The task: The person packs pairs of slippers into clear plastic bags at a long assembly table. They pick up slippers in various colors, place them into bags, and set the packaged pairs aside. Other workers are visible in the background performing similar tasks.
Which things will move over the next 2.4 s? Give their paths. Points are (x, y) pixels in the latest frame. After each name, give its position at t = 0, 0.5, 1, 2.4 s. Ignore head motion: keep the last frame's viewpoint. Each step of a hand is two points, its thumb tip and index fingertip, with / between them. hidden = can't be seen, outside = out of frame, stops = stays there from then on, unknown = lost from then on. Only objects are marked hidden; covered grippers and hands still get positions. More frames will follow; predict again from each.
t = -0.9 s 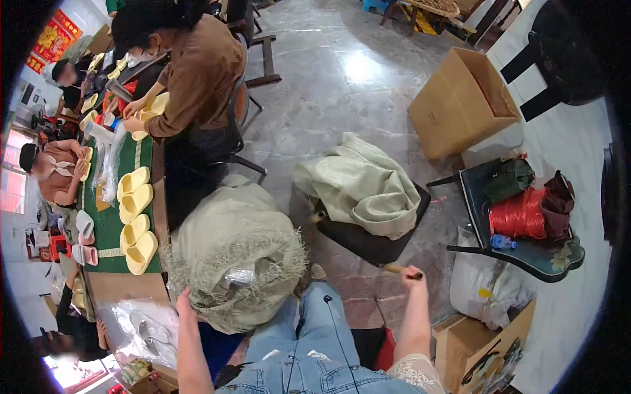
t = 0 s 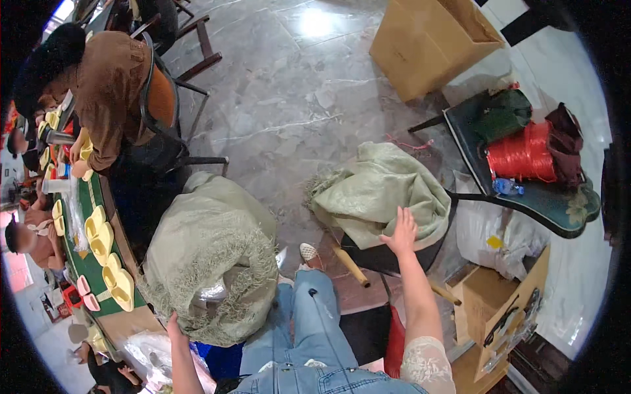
filled green woven sack: (212, 258) (211, 265) (214, 267) (216, 298)
empty green woven sack: (382, 195) (389, 220) (357, 237) (357, 237)
left hand: (174, 311)/(178, 305) (177, 310)/(182, 304) (189, 307)/(189, 303) (199, 372)/(208, 370)
right hand: (386, 235)/(402, 212) (456, 274)/(457, 277) (292, 259)/(281, 228) (383, 184)/(380, 164)

